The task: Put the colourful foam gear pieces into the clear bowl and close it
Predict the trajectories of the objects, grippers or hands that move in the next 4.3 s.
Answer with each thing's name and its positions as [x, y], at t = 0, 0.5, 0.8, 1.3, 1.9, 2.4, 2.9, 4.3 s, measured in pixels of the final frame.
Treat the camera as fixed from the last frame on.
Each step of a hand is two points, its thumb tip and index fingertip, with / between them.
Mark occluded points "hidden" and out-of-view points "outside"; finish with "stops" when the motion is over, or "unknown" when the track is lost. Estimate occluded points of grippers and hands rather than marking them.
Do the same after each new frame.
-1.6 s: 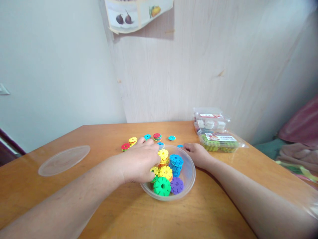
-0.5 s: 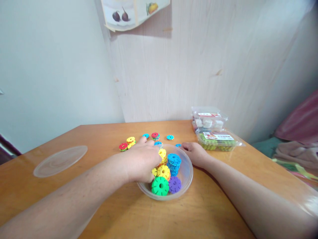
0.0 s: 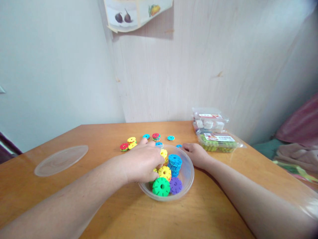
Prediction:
yellow foam gear: [155, 172] [153, 176] [152, 173] [152, 173] [163, 166] [165, 172] stops
left hand: [157, 173]/[155, 174] [155, 169]/[151, 172] [149, 176]/[145, 174] [149, 176]/[146, 174] [160, 171]/[160, 168] [161, 152]/[159, 152] [117, 132]/[119, 137] [117, 137]/[122, 144]
right hand: [180, 150]/[186, 157] [180, 150]/[186, 156] [180, 150]/[186, 156] [179, 150]/[186, 157] [179, 150]/[186, 156] [180, 150]/[187, 156] [180, 149]/[188, 156] [146, 146]/[143, 141]

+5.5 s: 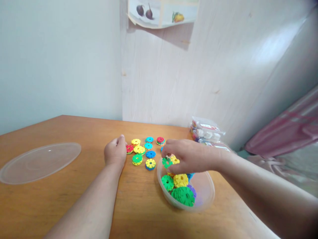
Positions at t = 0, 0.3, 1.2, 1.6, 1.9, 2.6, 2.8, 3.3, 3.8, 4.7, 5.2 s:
green foam gear: [167, 162] [167, 179] [167, 182] [167, 182] [167, 182] [167, 182] [167, 182] [167, 182] [167, 182] [167, 182] hidden
yellow foam gear: [151, 163] [151, 163] [151, 163] [151, 163] [149, 163] [155, 151] [174, 162] [180, 179] stops
green foam gear: [137, 158] [137, 158] [137, 158] [137, 158] [137, 158] [137, 158] [137, 158] [137, 158] [137, 158] [139, 156] [167, 178]
right hand: [171, 170]/[164, 160] [172, 189]/[166, 175] [151, 157]/[150, 153] [151, 160]/[149, 155] [150, 174]/[151, 161] [156, 158]/[152, 147] [177, 171]/[169, 161] [189, 180]/[180, 170] [147, 160]/[142, 154] [142, 163]/[137, 154] [174, 186]/[174, 177]

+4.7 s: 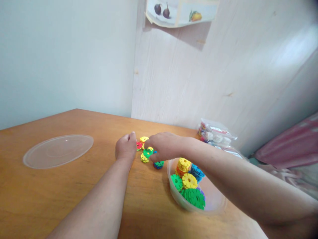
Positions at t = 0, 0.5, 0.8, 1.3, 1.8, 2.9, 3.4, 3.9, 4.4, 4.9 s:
green foam gear: [148, 153] [176, 177] [176, 182] [176, 182] [176, 182] hidden hidden hidden hidden hidden
green foam gear: [158, 163] [158, 163] [158, 163] [157, 162] [158, 160] [176, 181] stops
left hand: [133, 134]/[136, 143] [133, 134]/[135, 142] [133, 134]/[135, 142] [125, 131]/[133, 139] stops
right hand: [152, 160]/[147, 151] [184, 186]/[183, 178] [178, 162]/[172, 157] [159, 168]/[162, 157] [158, 169]/[162, 158] [167, 143]/[165, 142] [177, 135]/[174, 134] [181, 144]/[180, 139] [179, 145]/[180, 141] [179, 146]/[180, 143]

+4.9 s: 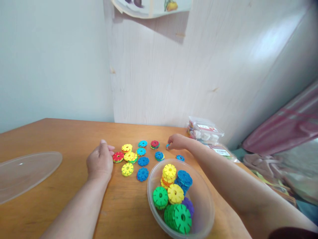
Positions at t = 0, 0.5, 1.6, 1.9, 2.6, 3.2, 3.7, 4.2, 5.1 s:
light blue foam gear: [168, 145] [171, 142] [191, 195] [188, 202] [188, 209] [188, 206] [187, 203] [189, 207] [189, 207]
left hand: [103, 142]/[113, 150] [103, 142]/[113, 150] [106, 143]/[114, 148] [106, 143]/[113, 148] [108, 144]/[114, 148] stops
right hand: [168, 149]/[169, 145] [172, 145]/[172, 143] [192, 203]/[196, 198] [195, 196]/[201, 200] [198, 212]/[202, 210] [196, 203]/[200, 205] [195, 203]/[195, 203] [195, 166]/[196, 170] [182, 160]/[181, 155]

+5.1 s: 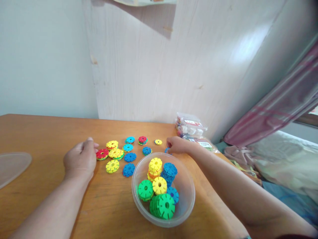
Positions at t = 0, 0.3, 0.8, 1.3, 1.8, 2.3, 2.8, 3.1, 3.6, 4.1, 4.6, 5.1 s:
blue foam gear: [167, 150] [173, 149] [176, 188] [174, 196] [173, 195] [173, 194] [173, 194] [173, 194] [173, 194] hidden hidden hidden
blue foam gear: [147, 151] [147, 151] [147, 151] [147, 151] [147, 151] [147, 151] [147, 151] [146, 151] [158, 144] [174, 187] [174, 194] [174, 194]
right hand: [169, 154]/[169, 149] [177, 148]/[175, 148] [182, 181]/[182, 188] [179, 162]/[175, 165] [180, 189]/[183, 195] [177, 175]/[179, 180] [150, 153]/[147, 147] [149, 156]/[144, 149] [161, 151]/[155, 142] [178, 194]/[175, 185] [159, 149]/[157, 149] [146, 156]/[146, 150]

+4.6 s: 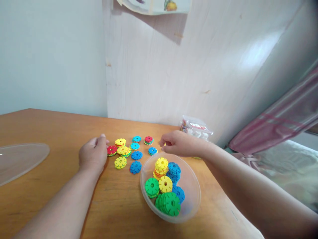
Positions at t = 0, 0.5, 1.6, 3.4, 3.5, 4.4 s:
blue foam gear: [153, 151] [151, 151] [179, 193] hidden hidden hidden
right hand: [166, 149]/[163, 149] [152, 155]/[152, 150] [180, 161]/[179, 160] [185, 185]/[180, 171] [181, 169]/[179, 164] [154, 155]/[152, 151]

